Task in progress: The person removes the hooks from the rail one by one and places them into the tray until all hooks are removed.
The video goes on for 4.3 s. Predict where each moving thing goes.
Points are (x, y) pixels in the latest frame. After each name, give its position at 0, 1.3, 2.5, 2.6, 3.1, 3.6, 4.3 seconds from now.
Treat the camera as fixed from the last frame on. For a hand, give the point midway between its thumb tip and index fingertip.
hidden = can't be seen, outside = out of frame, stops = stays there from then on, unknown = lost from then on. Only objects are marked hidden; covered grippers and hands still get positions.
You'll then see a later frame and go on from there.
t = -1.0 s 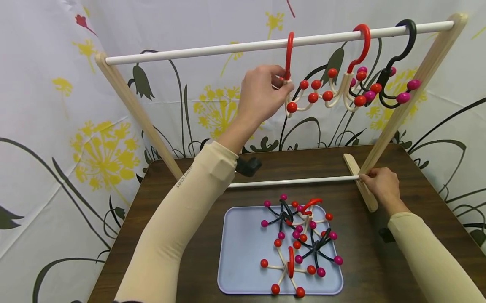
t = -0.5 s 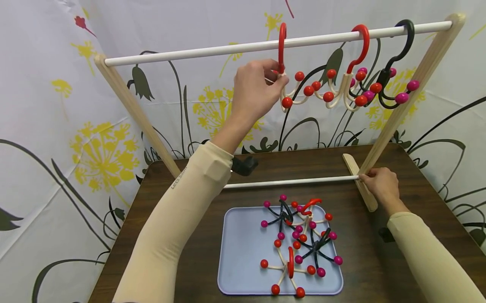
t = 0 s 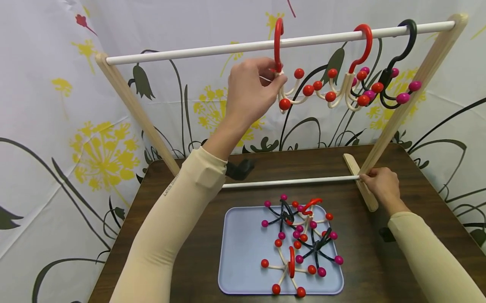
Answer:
red and cream multi-prong hook: (279, 75) (242, 196) (252, 219) stops
left hand: (273, 77) (236, 195) (245, 217) (245, 217) (244, 216) (242, 215) (241, 185)

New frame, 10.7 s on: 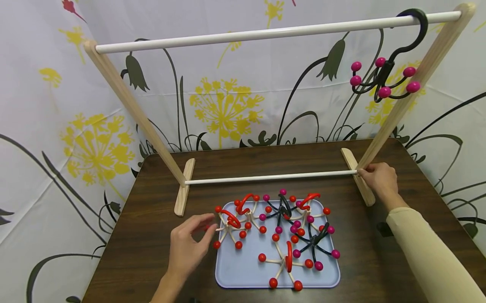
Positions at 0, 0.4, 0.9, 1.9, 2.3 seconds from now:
left hand: (207, 220) (200, 210) (236, 165) (361, 75) (371, 62)

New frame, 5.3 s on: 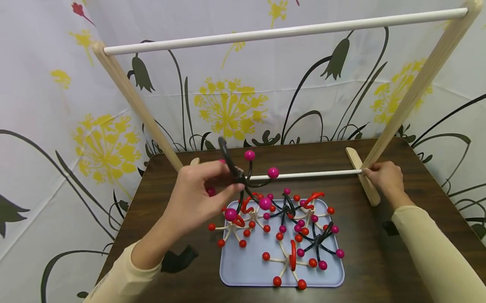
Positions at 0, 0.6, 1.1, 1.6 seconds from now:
black hook with pink balls: (240, 178) (226, 248) (231, 258) (241, 256)
left hand: (234, 182) (222, 248) (225, 258) (234, 257)

